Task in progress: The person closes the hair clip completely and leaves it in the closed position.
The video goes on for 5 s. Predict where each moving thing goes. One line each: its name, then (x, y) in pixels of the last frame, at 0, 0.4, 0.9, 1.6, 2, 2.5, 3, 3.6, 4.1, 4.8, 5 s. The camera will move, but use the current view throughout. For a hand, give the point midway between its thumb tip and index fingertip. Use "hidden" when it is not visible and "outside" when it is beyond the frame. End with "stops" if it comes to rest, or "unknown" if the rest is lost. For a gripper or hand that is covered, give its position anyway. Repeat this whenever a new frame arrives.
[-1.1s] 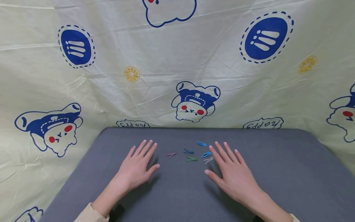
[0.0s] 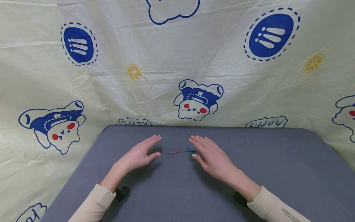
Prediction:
pink snap hair clip: (174, 153) (174, 153) (174, 153) (174, 153) (174, 153) (173, 153) (174, 149) (175, 146) (179, 146) (187, 151) (189, 153)
left hand: (168, 145) (167, 145) (169, 147) (170, 150) (171, 150) (172, 151) (172, 149) (172, 146) (174, 145) (178, 150) (180, 151)
right hand: (197, 148) (193, 146) (187, 147) (182, 148) (181, 150) (181, 151) (182, 148) (183, 146) (187, 147) (195, 152) (198, 154)

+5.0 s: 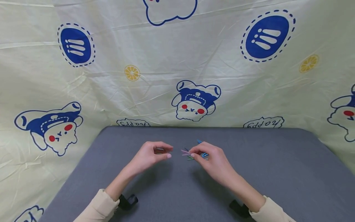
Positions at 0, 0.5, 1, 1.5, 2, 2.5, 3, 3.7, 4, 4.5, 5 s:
pink snap hair clip: (187, 153) (193, 158) (198, 166) (199, 170) (196, 174) (194, 177) (194, 178) (194, 177) (194, 178) (194, 176) (193, 174)
left hand: (179, 152) (184, 158) (187, 164) (190, 169) (196, 173) (199, 177) (198, 178) (198, 177) stops
right hand: (196, 154) (202, 160) (207, 167) (209, 171) (206, 174) (204, 177) (203, 176) (203, 177) (203, 178) (203, 177) (202, 174)

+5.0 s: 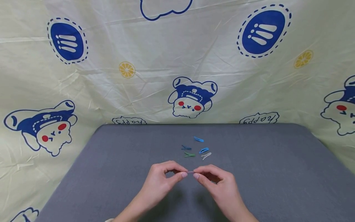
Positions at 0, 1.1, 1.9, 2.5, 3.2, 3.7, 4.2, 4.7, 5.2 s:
pink snap hair clip: (190, 171) (185, 169) (178, 165) (173, 168) (172, 170) stops
left hand: (195, 172) (187, 169) (180, 167) (175, 168) (175, 171) (174, 171) (174, 172) (174, 171) (177, 163)
right hand: (200, 171) (192, 169) (186, 166) (181, 168) (181, 171) (181, 172) (182, 173) (182, 173) (187, 164)

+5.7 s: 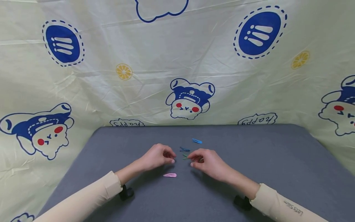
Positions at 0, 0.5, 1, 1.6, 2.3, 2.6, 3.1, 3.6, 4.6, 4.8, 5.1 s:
green snap hair clip: (187, 157) (187, 157) (187, 157) (187, 157) (189, 155) (190, 155) (191, 156) (195, 161) (200, 174) (199, 176) (198, 177)
left hand: (182, 158) (184, 157) (185, 156) (184, 156) (183, 154) (183, 154) (183, 156) (186, 163) (191, 175) stops
right hand: (195, 160) (197, 156) (195, 156) (194, 157) (196, 156) (197, 155) (200, 156) (204, 161) (209, 173) stops

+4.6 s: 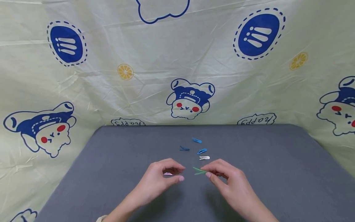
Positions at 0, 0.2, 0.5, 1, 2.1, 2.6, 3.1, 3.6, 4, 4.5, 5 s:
green snap hair clip: (200, 171) (199, 173) (198, 174) (197, 177) (192, 182) (191, 183) (191, 183) (191, 181) (191, 179) (190, 176) (190, 172)
left hand: (192, 173) (191, 174) (192, 174) (196, 178) (195, 182) (195, 183) (195, 185) (196, 182) (195, 180) (194, 177) (192, 174)
right hand: (209, 171) (208, 172) (208, 172) (205, 177) (200, 180) (200, 183) (200, 184) (200, 179) (200, 178) (199, 176) (197, 172)

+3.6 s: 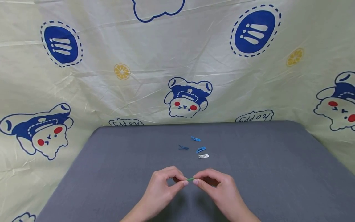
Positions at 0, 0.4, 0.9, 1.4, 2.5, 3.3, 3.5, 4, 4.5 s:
green snap hair clip: (190, 179) (190, 178) (189, 175) (188, 171) (189, 168) (188, 172) stops
left hand: (195, 181) (194, 179) (193, 176) (191, 172) (191, 169) (190, 173) stops
right hand: (199, 177) (199, 177) (198, 174) (196, 170) (197, 168) (197, 172) stops

